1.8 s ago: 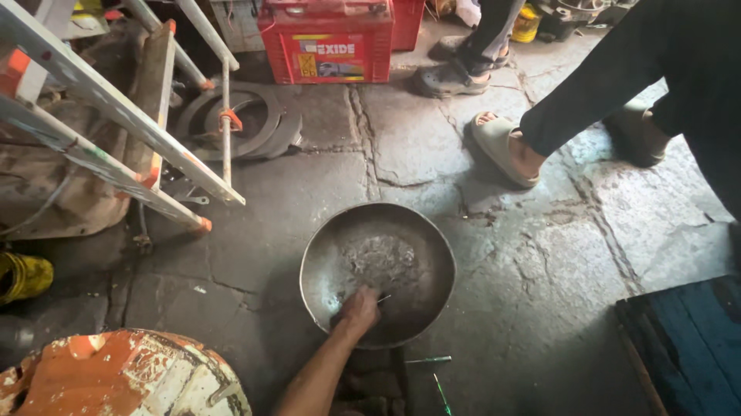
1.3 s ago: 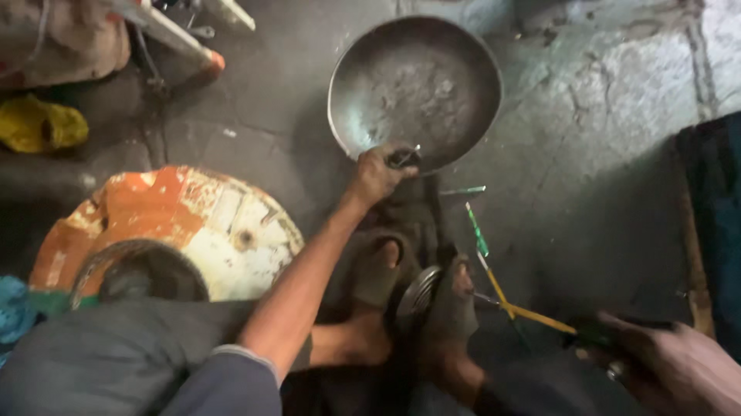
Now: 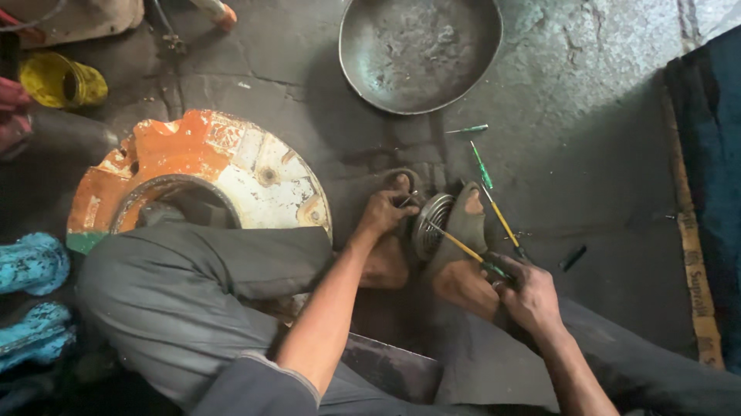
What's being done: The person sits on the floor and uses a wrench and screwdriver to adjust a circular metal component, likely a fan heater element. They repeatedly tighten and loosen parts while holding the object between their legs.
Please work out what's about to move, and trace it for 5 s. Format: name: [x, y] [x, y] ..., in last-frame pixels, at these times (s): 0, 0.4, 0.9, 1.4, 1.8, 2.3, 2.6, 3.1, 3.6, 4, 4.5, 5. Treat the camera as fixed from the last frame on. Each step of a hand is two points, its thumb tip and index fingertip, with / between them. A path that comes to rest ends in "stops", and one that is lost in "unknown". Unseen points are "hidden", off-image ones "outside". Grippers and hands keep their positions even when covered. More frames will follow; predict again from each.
small silver open-ended wrench: [402, 203] [402, 206] [400, 202] [402, 202] [403, 200] [406, 203] [403, 205] [437, 159] [419, 158] stops
yellow-shafted screwdriver with green handle: [479, 259] [476, 258] [477, 257] [478, 256] [480, 254] [482, 241] [483, 246] [501, 205] [490, 191] [495, 180] [495, 187] [492, 181]
round metal component with chrome ring grille: [433, 226] [433, 226] [433, 226] [433, 226] [433, 226] [433, 226] [433, 223] [446, 195] [438, 192] stops
left hand: [422, 209]/[416, 195] [417, 213]/[416, 198] [421, 212]/[415, 202] [417, 213]/[417, 200] [419, 213]/[416, 198] [423, 213]/[422, 196] [425, 212]/[421, 205] [454, 168]/[449, 158] [443, 174]/[441, 161] stops
right hand: [499, 282]/[489, 257] [498, 283]/[486, 259] [496, 280]/[486, 250] [498, 279]/[485, 247] [495, 276]/[485, 247] [496, 254]/[495, 245] [494, 247]/[497, 255] [503, 210]/[498, 222] [496, 193]/[496, 196] [508, 201]/[507, 189] [509, 203]/[508, 187] [510, 198]/[497, 170]

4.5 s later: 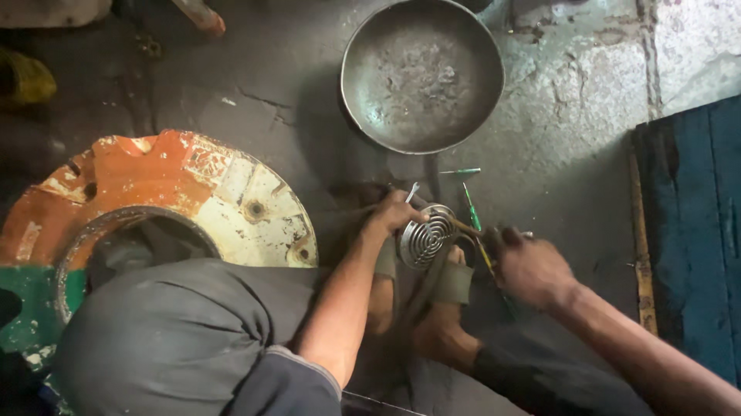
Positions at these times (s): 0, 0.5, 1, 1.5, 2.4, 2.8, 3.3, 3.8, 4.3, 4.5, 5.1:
small silver open-ended wrench: [409, 196] [409, 195] [402, 194] [399, 198] [405, 204] [388, 221] [404, 219] [418, 216] stops
yellow-shafted screwdriver with green handle: [483, 236] [482, 231] [481, 226] [485, 230] [484, 236] [463, 242] [477, 258] [495, 262] [498, 257] [504, 266] [504, 259]
round metal component with chrome ring grille: [426, 236] [426, 235] [430, 227] [430, 229] [433, 229] [433, 220] [444, 219] [435, 243] stops
left hand: [432, 217]/[434, 206] [436, 215]/[433, 206] [428, 205]/[428, 196] [421, 212]/[422, 208] [429, 216]/[430, 209] [412, 218]/[409, 208] [430, 209]/[422, 197] [438, 226]/[429, 219] [430, 221]/[436, 222] [435, 226]/[437, 225] [434, 229]/[437, 226]
right hand: [496, 254]/[495, 237] [499, 251]/[486, 220] [491, 225]/[480, 215] [507, 252]/[499, 226] [503, 265]/[506, 229] [483, 264]/[491, 241] [497, 290]/[493, 272] [511, 293]/[508, 261] [520, 264]/[513, 247] [532, 272]/[518, 270] [526, 280]/[524, 261]

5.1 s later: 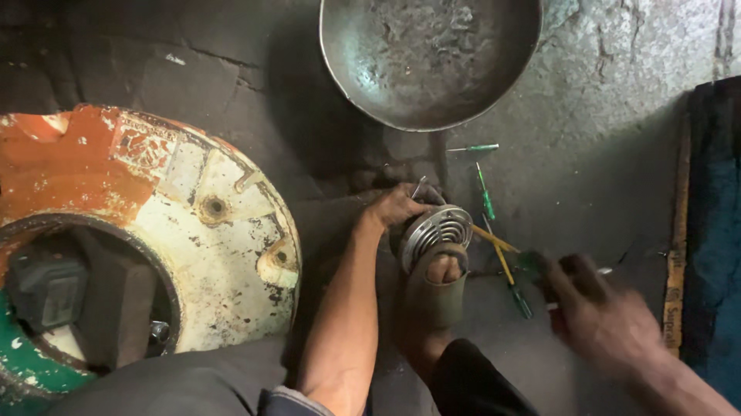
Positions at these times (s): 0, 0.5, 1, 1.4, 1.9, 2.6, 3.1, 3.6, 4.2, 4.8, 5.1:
small silver open-ended wrench: [416, 192] [414, 192] [414, 191] [415, 191] [415, 192] [409, 194] [419, 179] [433, 179] [425, 187] [416, 195] [407, 191]
yellow-shafted screwdriver with green handle: [521, 254] [521, 263] [520, 260] [515, 264] [509, 270] [507, 264] [502, 269] [500, 271] [506, 263] [505, 258] [498, 250]
left hand: [438, 211]/[442, 207] [436, 209]/[441, 206] [437, 210]/[443, 206] [437, 210]/[445, 205] [439, 211]/[443, 207] [428, 205]/[434, 202] [426, 174]/[432, 171] [443, 173]/[439, 167] [451, 177]/[442, 174] [420, 188]/[423, 188] [410, 200]/[410, 188]
right hand: [546, 282]/[545, 258] [546, 282]/[550, 245] [545, 269]/[553, 234] [544, 271]/[537, 253] [533, 293]/[536, 280] [521, 289]/[515, 260] [514, 293]/[505, 257] [506, 295]/[500, 255] [515, 287]/[503, 267] [513, 275]/[509, 268] [510, 276]/[507, 266]

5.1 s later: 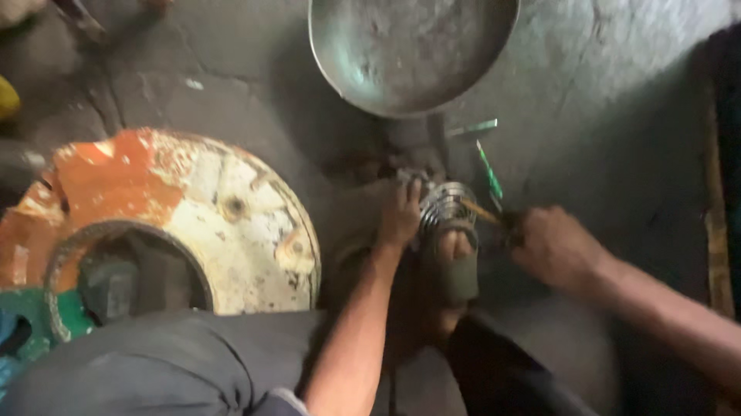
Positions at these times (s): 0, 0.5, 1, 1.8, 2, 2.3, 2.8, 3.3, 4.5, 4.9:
small silver open-ended wrench: [415, 179] [409, 177] [417, 164] [432, 156] [433, 157] [425, 156] [416, 157] [407, 172] [408, 162] [416, 157]
left hand: [418, 188]/[417, 176] [415, 188]/[410, 177] [417, 167]/[421, 165] [436, 161]/[427, 146] [436, 162]/[432, 153] [436, 147]/[426, 157] [423, 145]/[414, 160] [408, 169]/[409, 178] [411, 153]/[407, 164] [423, 150]/[413, 160]
right hand: [515, 247]/[512, 238] [504, 247]/[502, 238] [503, 241]/[503, 233] [511, 237]/[502, 230] [511, 244]/[506, 235] [479, 242]/[498, 239] [491, 247]/[500, 243] [499, 245]/[507, 235] [503, 236]/[509, 230] [488, 237]/[497, 238]

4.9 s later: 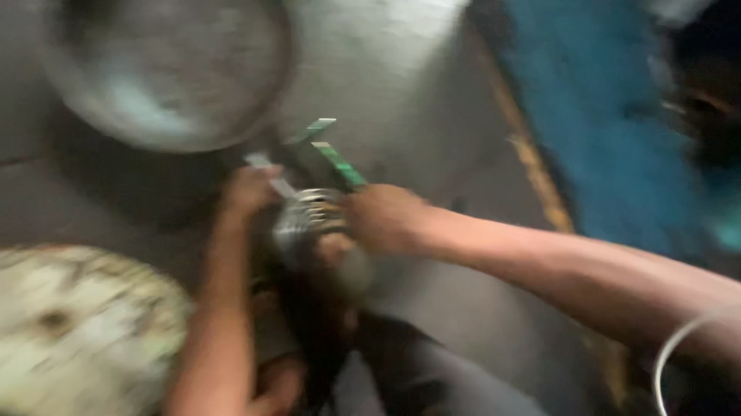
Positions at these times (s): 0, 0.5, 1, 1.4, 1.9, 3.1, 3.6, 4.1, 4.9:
small silver open-ended wrench: [271, 176] [267, 181] [265, 196] [265, 209] [241, 209] [265, 176] [264, 177] [259, 181] [259, 183]
left hand: [274, 167]/[270, 179] [269, 172]/[267, 181] [263, 193]/[268, 198] [261, 208]/[274, 206] [268, 218]/[250, 209] [279, 176]/[268, 182] [277, 177]/[278, 179] [271, 180]/[274, 193] [270, 184]/[277, 192]
right hand: [349, 231]/[360, 227] [342, 239]/[359, 230] [354, 228]/[363, 220] [363, 222]/[374, 221] [334, 248]/[345, 237] [343, 233]/[358, 223] [345, 229]/[360, 221] [341, 231]/[362, 223] [339, 213]/[350, 217]

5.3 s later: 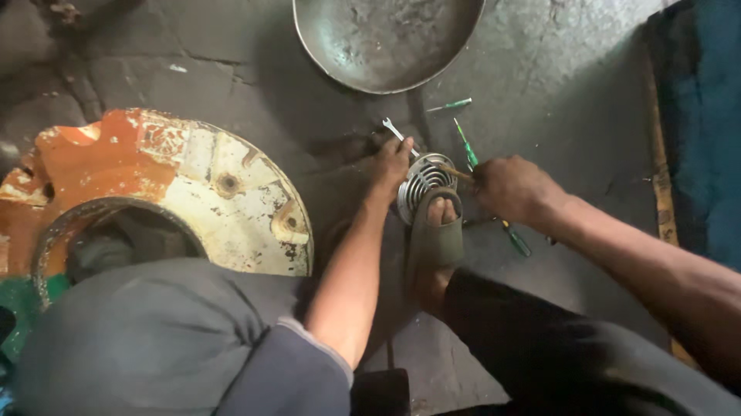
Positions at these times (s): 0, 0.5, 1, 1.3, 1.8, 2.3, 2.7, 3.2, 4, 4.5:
small silver open-ended wrench: [401, 138] [415, 137] [420, 139] [421, 151] [426, 147] [434, 138] [432, 135] [430, 134] [440, 140] [435, 139]
yellow-shafted screwdriver with green handle: [475, 179] [483, 187] [488, 186] [491, 186] [488, 185] [480, 184] [482, 184] stops
left hand: [411, 135]/[408, 140] [429, 133]/[430, 147] [424, 140]/[429, 136] [411, 125]/[414, 137] [429, 147]/[430, 145] [435, 131]/[435, 135] [441, 122]/[436, 122] [442, 130]/[437, 123] [454, 132]/[445, 139] [442, 130]/[451, 136]
right hand: [478, 189]/[483, 190] [482, 199]/[491, 201] [486, 194]/[490, 197] [496, 193]/[495, 194] [490, 204]/[493, 202] [496, 190]/[491, 188] [497, 190]/[490, 189] [494, 191]/[489, 184] [496, 189]/[493, 188] [494, 197]/[496, 194]

